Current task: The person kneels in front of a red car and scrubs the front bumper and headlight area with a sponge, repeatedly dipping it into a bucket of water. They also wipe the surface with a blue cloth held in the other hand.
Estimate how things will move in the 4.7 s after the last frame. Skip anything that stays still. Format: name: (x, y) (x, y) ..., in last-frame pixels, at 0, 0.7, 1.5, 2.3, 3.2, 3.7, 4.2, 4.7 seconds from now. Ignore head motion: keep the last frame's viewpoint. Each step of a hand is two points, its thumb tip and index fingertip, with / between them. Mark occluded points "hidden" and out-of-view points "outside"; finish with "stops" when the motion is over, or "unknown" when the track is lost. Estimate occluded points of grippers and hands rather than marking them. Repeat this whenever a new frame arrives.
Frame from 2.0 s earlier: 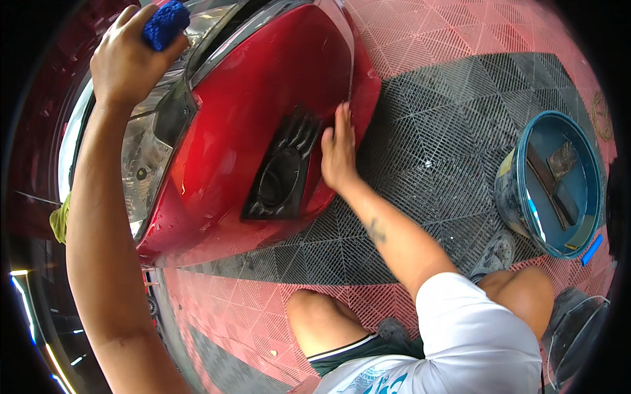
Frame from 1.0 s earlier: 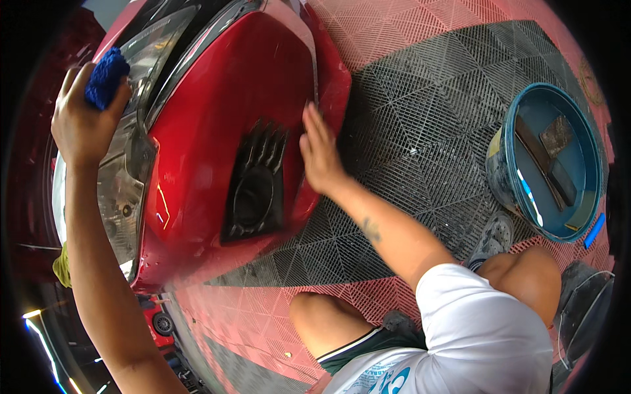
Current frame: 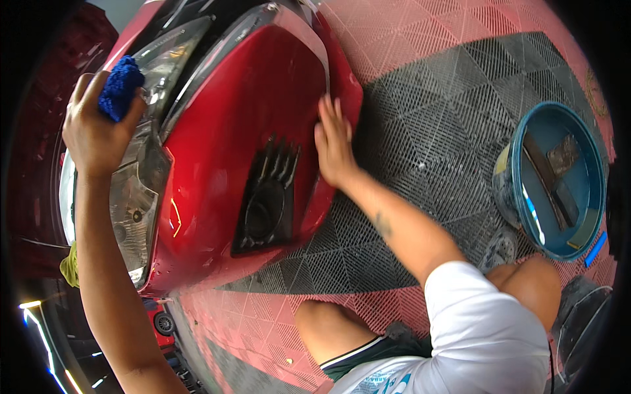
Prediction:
small dark sanding sponge: (319, 148) (320, 133) hidden hidden (221, 144) hidden hidden hidden
right hand: (317, 131)/(322, 104) (321, 161)/(305, 137) (298, 132)/(312, 102) (280, 87)/(302, 62) (214, 173)/(229, 116) (223, 110)/(244, 63) (253, 37)/(261, 16) (205, 149)/(212, 99)

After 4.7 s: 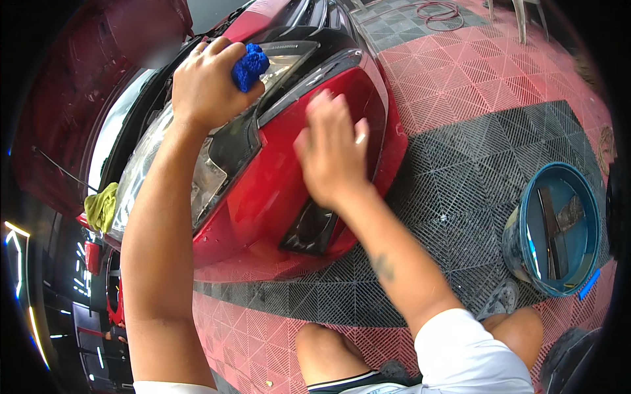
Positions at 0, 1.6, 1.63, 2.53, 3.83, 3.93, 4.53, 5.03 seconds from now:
blue microfiber cloth: (249, 67) (216, 111) (201, 119) (188, 126) (218, 155) (234, 146) (545, 250) (527, 261)
left hand: (254, 80)/(243, 51) (223, 117)/(214, 93) (209, 131)/(196, 109) (203, 144)/(182, 117) (240, 165)/(223, 147) (258, 162)/(240, 141) (540, 275)/(555, 256) (529, 292)/(532, 246)
right hand: (295, 144)/(310, 107) (414, 76)/(421, 58) (430, 71)/(435, 54) (530, 254)/(546, 232) (550, 218)/(550, 221) (540, 214)/(542, 217) (539, 214)/(539, 212) (553, 228)/(552, 221)

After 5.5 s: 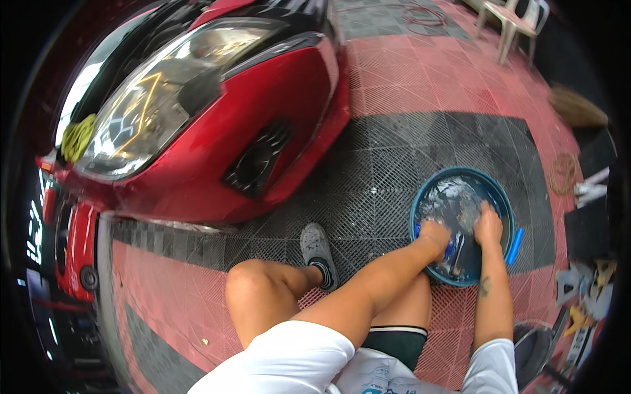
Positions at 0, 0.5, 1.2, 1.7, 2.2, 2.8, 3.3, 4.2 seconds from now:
blue microfiber cloth: (441, 247) (447, 246) (455, 234) (456, 225) (459, 195) (295, 216) (115, 73) (157, 82)
left hand: (438, 262)/(443, 235) (445, 265)/(443, 233) (446, 243)/(447, 224) (446, 233)/(453, 215) (463, 188)/(456, 175) (272, 204)/(286, 189) (123, 74)/(122, 54) (154, 98)/(151, 71)
right hand: (480, 221)/(483, 205) (477, 223)/(477, 216) (477, 225)/(478, 207) (478, 223)/(472, 208) (473, 214)/(470, 206) (466, 206)/(466, 204) (510, 182)/(513, 169) (217, 138)/(237, 110)

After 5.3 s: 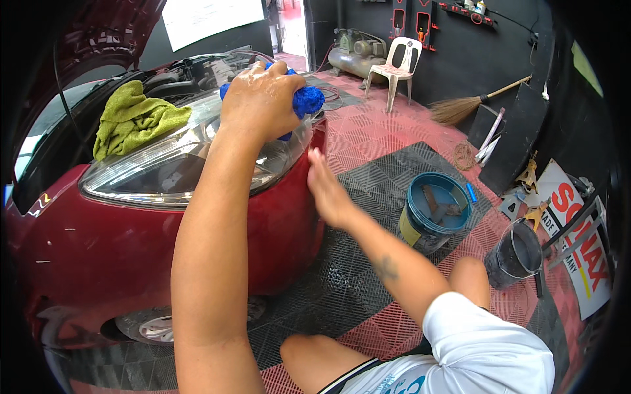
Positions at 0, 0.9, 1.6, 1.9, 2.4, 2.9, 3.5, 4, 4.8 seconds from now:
blue microfiber cloth: (300, 99) (300, 104) (296, 106) (297, 106) (293, 110) (295, 108) (295, 108) (303, 107) (312, 104)
left hand: (291, 109)/(298, 85) (290, 118)/(300, 92) (289, 122)/(303, 93) (290, 122)/(303, 94) (286, 128)/(301, 96) (286, 124)/(301, 96) (288, 119)/(301, 93) (288, 109)/(302, 90) (293, 111)/(310, 87)
right hand: (311, 175)/(315, 155) (317, 157)/(317, 139) (323, 135)/(325, 125) (320, 136)/(323, 126) (317, 134)/(319, 125) (328, 136)/(325, 130) (313, 217)/(320, 191) (313, 207)/(324, 182) (293, 208)/(309, 177)

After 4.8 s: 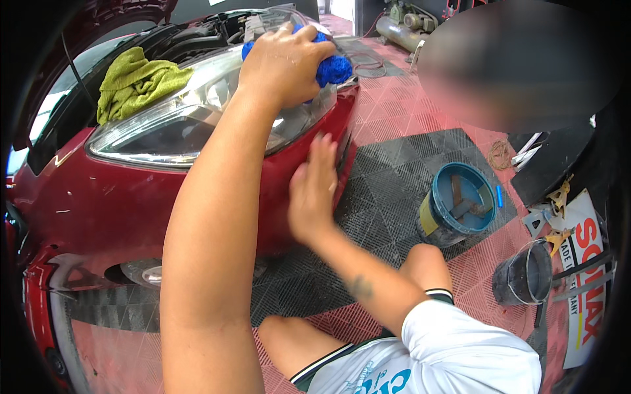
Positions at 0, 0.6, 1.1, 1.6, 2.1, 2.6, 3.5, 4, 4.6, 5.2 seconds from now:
blue microfiber cloth: (328, 67) (331, 66) (332, 66) (323, 67) (314, 71) (306, 73) (299, 75) (305, 70) (292, 72) (293, 68)
small dark sanding sponge: hidden hidden hidden hidden (333, 132) (330, 100) (330, 143) hidden hidden (424, 200)
left hand: (306, 73)/(327, 49) (307, 72)/(325, 50) (316, 74)/(333, 52) (306, 74)/(321, 51) (300, 80)/(316, 53) (294, 87)/(316, 58) (292, 91)/(307, 59) (300, 83)/(319, 51) (281, 81)/(306, 50) (284, 78)/(307, 50)
right hand: (295, 176)/(317, 145) (279, 183)/(302, 146) (331, 132)/(344, 114) (325, 124)/(337, 107) (329, 139)/(335, 114) (327, 117)/(333, 99) (323, 159)/(335, 134) (353, 116)/(357, 109) (437, 178)/(436, 185) (422, 196)/(427, 193)

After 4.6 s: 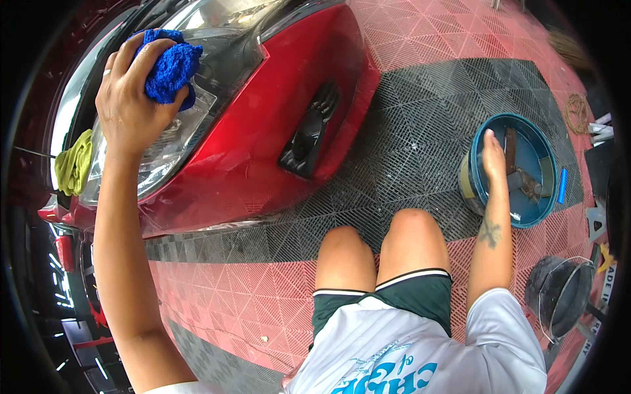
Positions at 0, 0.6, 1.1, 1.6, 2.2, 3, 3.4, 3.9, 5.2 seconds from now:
blue microfiber cloth: (170, 70) (173, 62) (173, 65) (175, 62) (471, 147) (475, 241) (462, 228) (462, 234) (396, 119)
small dark sanding sponge: hidden (467, 151) (480, 184) (493, 229) hidden hidden hidden hidden hidden
blue water bucket: (511, 171) (513, 172) (498, 194) (497, 203) stops
left hand: (168, 84)/(167, 40) (174, 74)/(172, 35) (173, 75)/(170, 36) (178, 75)/(173, 36) (465, 157)/(475, 139) (491, 243)/(474, 225) (480, 249)/(473, 226) (476, 248)/(468, 230) (412, 104)/(414, 79)
right hand: (485, 127)/(487, 134) (465, 146)/(474, 142) (467, 243)/(464, 216) (475, 245)/(470, 232) (487, 168)/(485, 154) (492, 182)/(490, 179) (492, 181)/(487, 169) (493, 182)/(489, 177) (499, 175)/(495, 165)

